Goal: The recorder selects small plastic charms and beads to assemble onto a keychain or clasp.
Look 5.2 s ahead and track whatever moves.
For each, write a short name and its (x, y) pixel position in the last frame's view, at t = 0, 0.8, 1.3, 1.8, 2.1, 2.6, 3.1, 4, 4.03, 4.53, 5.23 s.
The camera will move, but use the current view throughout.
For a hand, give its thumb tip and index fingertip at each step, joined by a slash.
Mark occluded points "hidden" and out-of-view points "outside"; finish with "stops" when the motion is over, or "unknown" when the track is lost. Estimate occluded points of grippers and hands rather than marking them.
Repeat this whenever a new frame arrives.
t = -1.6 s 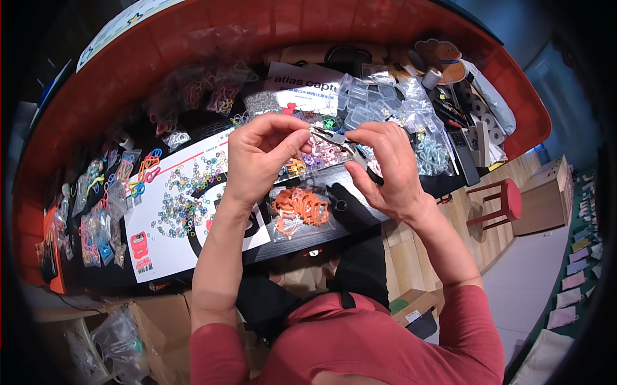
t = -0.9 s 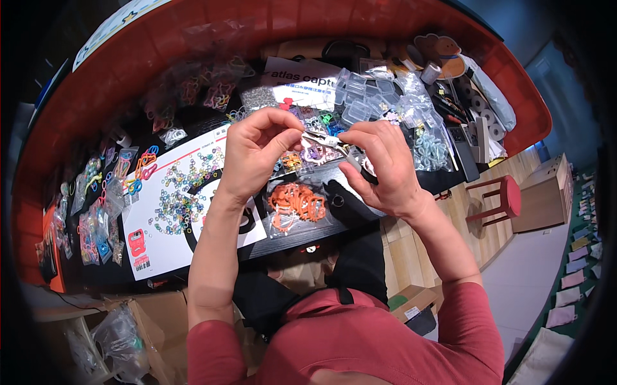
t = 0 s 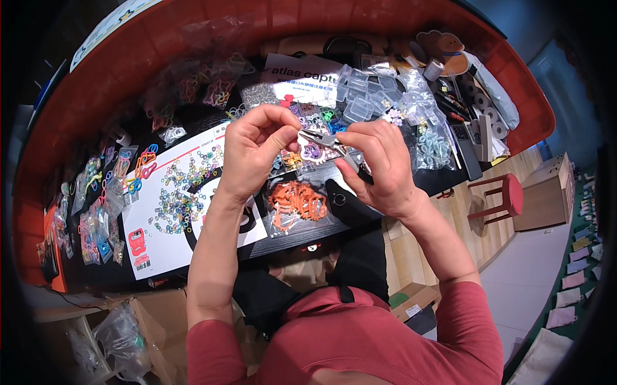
black-handled pliers: (337, 147) (339, 148) (350, 136) (346, 143) (354, 181) (347, 179) (352, 182) (362, 190) stops
pale pink outline charm with clasp: (310, 150) (311, 147) (310, 129) (312, 130) (312, 132) (315, 122) (335, 148) (335, 158) (334, 158) (316, 206) (311, 213)
left hand: (295, 128)/(295, 124) (295, 128)/(294, 125) (293, 119)/(292, 115) (293, 119)/(299, 108) (299, 117)/(302, 110) (317, 102)/(316, 92) (330, 110)/(321, 108) (300, 178)/(298, 175) (300, 178)/(298, 174) (300, 190)/(301, 191) (287, 190)/(290, 193)
right hand: (343, 159)/(345, 136) (338, 159)/(344, 141) (349, 150)/(350, 122) (352, 154)/(343, 139) (355, 189)/(355, 175) (338, 186)/(352, 173) (345, 177)/(339, 143) (361, 152)/(354, 137) (360, 152)/(352, 137) (333, 203)/(331, 180) (326, 223)/(317, 209)

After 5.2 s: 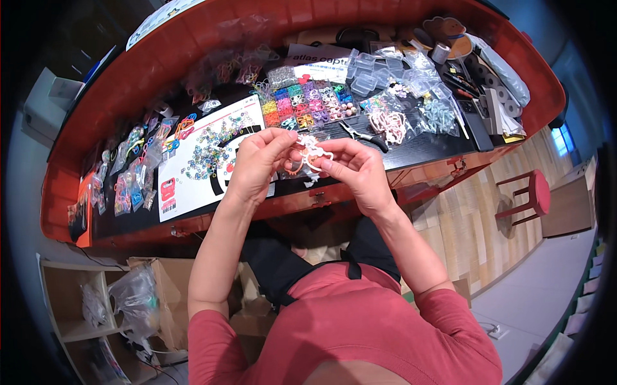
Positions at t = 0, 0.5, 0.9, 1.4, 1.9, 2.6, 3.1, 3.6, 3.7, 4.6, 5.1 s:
pale pink outline charm with clasp: (311, 154) (310, 154) (311, 154) (311, 157) (316, 183) (319, 180) (319, 179) (284, 158) (291, 159) (320, 189) (334, 186)
left hand: (292, 133)/(296, 138) (287, 133)/(289, 136) (287, 136)/(291, 140) (290, 140)/(292, 141) (289, 159)/(291, 161) (290, 168)/(296, 168) (291, 166)/(294, 166) (255, 150)/(261, 149) (261, 153)/(267, 153) (300, 181)/(301, 181) (322, 198)/(340, 200)
right hand: (323, 162)/(317, 151) (329, 170)/(326, 158) (325, 167)/(328, 150) (326, 172)/(329, 161) (326, 184)/(323, 172) (338, 174)/(328, 183) (346, 171)/(329, 182) (325, 198)/(312, 213) (323, 194)/(309, 205) (331, 175)/(326, 179) (349, 180)/(346, 175)

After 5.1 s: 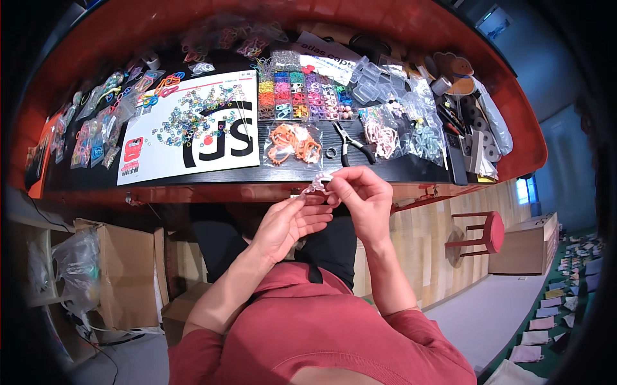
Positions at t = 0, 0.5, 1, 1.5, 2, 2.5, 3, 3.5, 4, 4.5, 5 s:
pale pink outline charm with clasp: (317, 185) (319, 208) (355, 213) (412, 176) (418, 162) (408, 156) (395, 142) hidden hidden hidden hidden
clear bag of pale pink charms: (382, 138) (382, 138) (382, 138) (382, 138) (387, 139) (384, 130) (365, 144) (366, 144) (360, 148) (358, 148) (377, 139)
left hand: (300, 194)/(317, 200) (305, 195)/(315, 194) (359, 188)/(358, 182) (384, 161)/(398, 106) (382, 151)/(396, 108) (380, 140)/(389, 101) (366, 151)/(372, 111) (365, 153)/(381, 112) (356, 165)/(369, 113) (347, 164)/(369, 117) (369, 150)/(397, 111)
right hand: (337, 182)/(334, 177) (331, 213)/(336, 202) (360, 204)/(358, 189) (418, 168)/(414, 168) (428, 156)/(423, 151) (414, 148)/(409, 147) (401, 140)/(403, 132) (393, 144)/(390, 139) (390, 146)/(390, 144) (388, 144)/(380, 139) (383, 144)/(380, 143)

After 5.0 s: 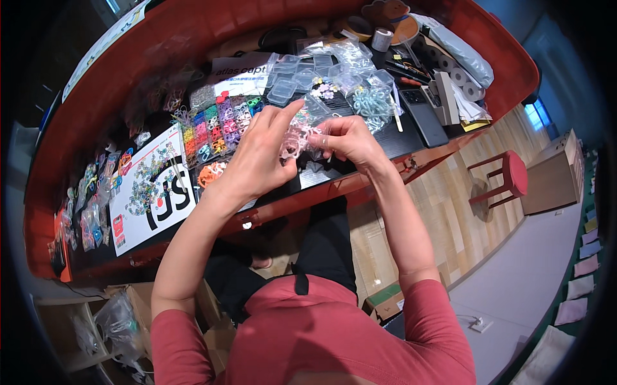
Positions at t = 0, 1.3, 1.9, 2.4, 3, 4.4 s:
black-handled pliers: (256, 156) (256, 156) (256, 156) (256, 156) (256, 156) (314, 149)
pale pink outline charm with clasp: hidden (356, 117) (314, 149) (297, 157) (291, 163) (278, 162)
clear bag of pale pink charms: (297, 141) (318, 120) stops
pale pink outline charm: hidden hidden (293, 154) (284, 157) (282, 163) (277, 164)
left hand: (290, 158)/(300, 103) (331, 123)/(315, 106) (289, 156)/(296, 149) (284, 163)/(288, 157) (282, 169)/(284, 165) (278, 171)/(272, 161)
right hand: (311, 141)/(312, 139) (365, 122)/(363, 118) (323, 160)/(324, 148) (308, 161)/(299, 165) (298, 172)/(299, 175) (340, 148)/(336, 142)

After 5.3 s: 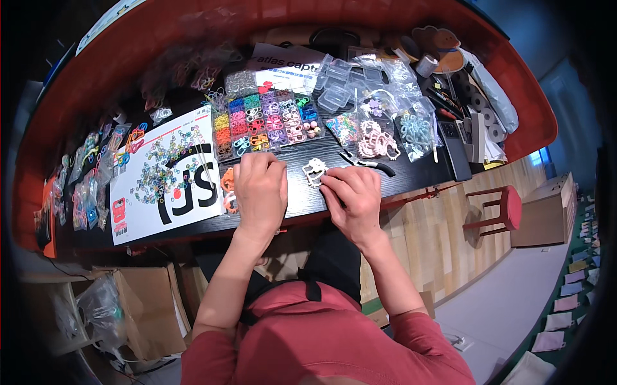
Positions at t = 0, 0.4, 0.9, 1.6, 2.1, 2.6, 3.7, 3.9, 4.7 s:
small pink clasp: hidden hidden hidden hidden (302, 141) (303, 158) (310, 175) (299, 167) (299, 167)
left hand: (285, 173)/(285, 164) (286, 122)/(282, 114) (286, 117)/(282, 105) (286, 119)/(281, 114) (294, 142)/(289, 138) (283, 118)/(279, 114) (304, 169)/(301, 165) (296, 174)/(295, 169) (241, 91)/(243, 87)

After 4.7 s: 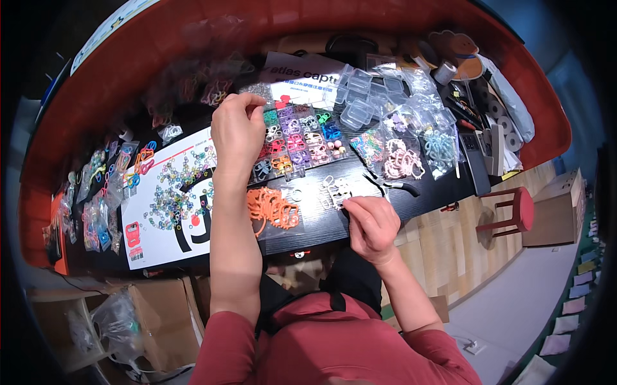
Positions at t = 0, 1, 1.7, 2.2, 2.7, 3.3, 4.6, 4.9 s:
metal tweezers: hidden hidden hidden (217, 187) (215, 187) (200, 163) (335, 227) (358, 214)
left hand: (258, 108)/(259, 103) (247, 102)/(246, 96) (242, 105)/(240, 99) (275, 94)/(275, 85) (378, 222)/(379, 209) (381, 214)/(381, 203) (374, 131)/(368, 127) (343, 117)/(337, 115)
right hand: (354, 211)/(351, 202) (387, 210)/(399, 196) (377, 211)/(392, 200) (389, 194)/(390, 182) (256, 196)/(235, 189) (234, 167)/(220, 162) (338, 213)/(334, 205) (370, 208)/(375, 186)

